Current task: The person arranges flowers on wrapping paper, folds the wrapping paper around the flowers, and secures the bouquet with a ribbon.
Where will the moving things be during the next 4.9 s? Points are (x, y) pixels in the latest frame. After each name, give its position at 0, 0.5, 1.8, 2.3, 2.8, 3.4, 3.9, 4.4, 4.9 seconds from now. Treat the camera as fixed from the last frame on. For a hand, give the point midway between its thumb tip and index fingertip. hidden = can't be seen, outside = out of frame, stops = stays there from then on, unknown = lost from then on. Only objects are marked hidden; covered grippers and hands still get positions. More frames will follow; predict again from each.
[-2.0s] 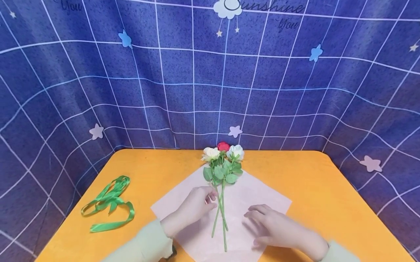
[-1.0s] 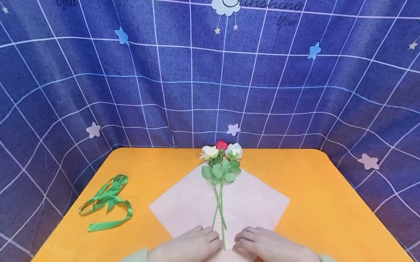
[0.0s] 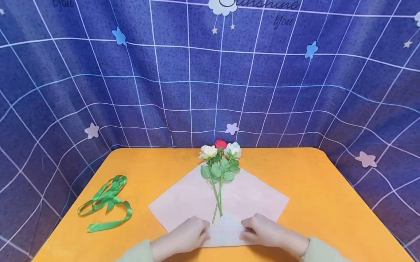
left hand: (202, 236) (201, 232) (216, 254) (205, 258) (189, 259) (183, 252) (193, 248) (196, 246) (201, 248)
right hand: (242, 235) (237, 232) (224, 250) (236, 253) (255, 249) (252, 247) (234, 242) (220, 235) (213, 235)

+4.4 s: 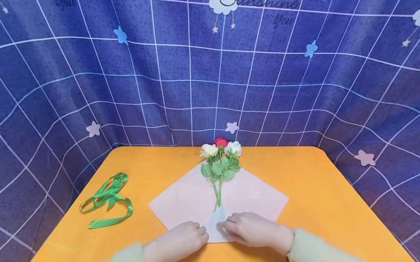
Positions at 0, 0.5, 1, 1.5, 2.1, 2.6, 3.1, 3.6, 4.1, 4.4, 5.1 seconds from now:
pale pink wrapping paper: (219, 205) (220, 205) (224, 204) (231, 203) stops
left hand: (196, 242) (201, 244) (202, 240) (213, 242) (217, 245) (213, 253) (207, 246) (214, 240) (207, 255) (207, 252) (216, 229)
right hand: (219, 232) (213, 232) (214, 232) (232, 229) (248, 220) (228, 246) (228, 245) (227, 244) (227, 249) (226, 253) (225, 253)

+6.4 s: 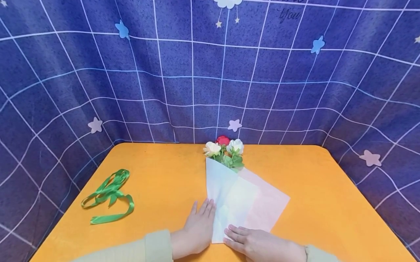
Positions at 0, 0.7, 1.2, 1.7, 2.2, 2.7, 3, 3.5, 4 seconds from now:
left hand: (209, 217) (208, 194) (206, 188) (205, 181) (204, 177) (203, 171) (205, 171) (219, 204) (219, 238)
right hand: (226, 253) (226, 252) (226, 253) (225, 252) (226, 252) (226, 251) (226, 252) (229, 246) (233, 246)

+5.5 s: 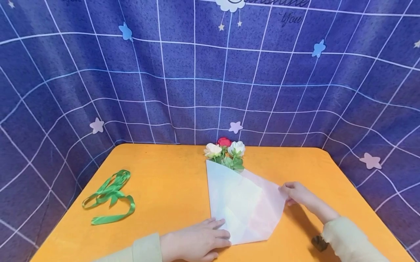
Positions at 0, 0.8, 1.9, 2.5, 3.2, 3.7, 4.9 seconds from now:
pale pink wrapping paper: (236, 205) (231, 201) (223, 201) (222, 201) stops
right hand: (276, 192) (253, 162) (222, 169) (212, 192) (214, 208) (214, 208) (229, 233)

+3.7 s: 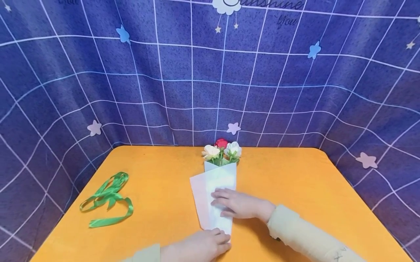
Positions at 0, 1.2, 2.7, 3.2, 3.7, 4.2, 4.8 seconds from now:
right hand: (212, 209) (228, 234) (225, 219) (226, 217) (227, 212) (230, 201) (230, 193)

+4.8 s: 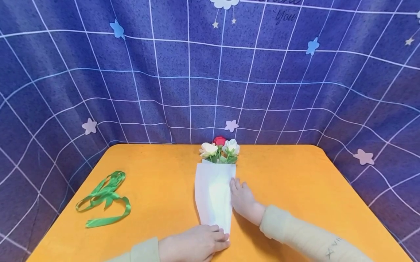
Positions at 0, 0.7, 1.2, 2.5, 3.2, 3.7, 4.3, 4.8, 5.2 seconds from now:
bunch of three roses: (220, 158) (220, 158) (220, 158) (220, 158) (220, 158) (218, 157) (220, 155) (220, 155) (223, 149)
right hand: (228, 191) (231, 179) (233, 175) (235, 182) (222, 197) (216, 197) (216, 193) (216, 193) (221, 191)

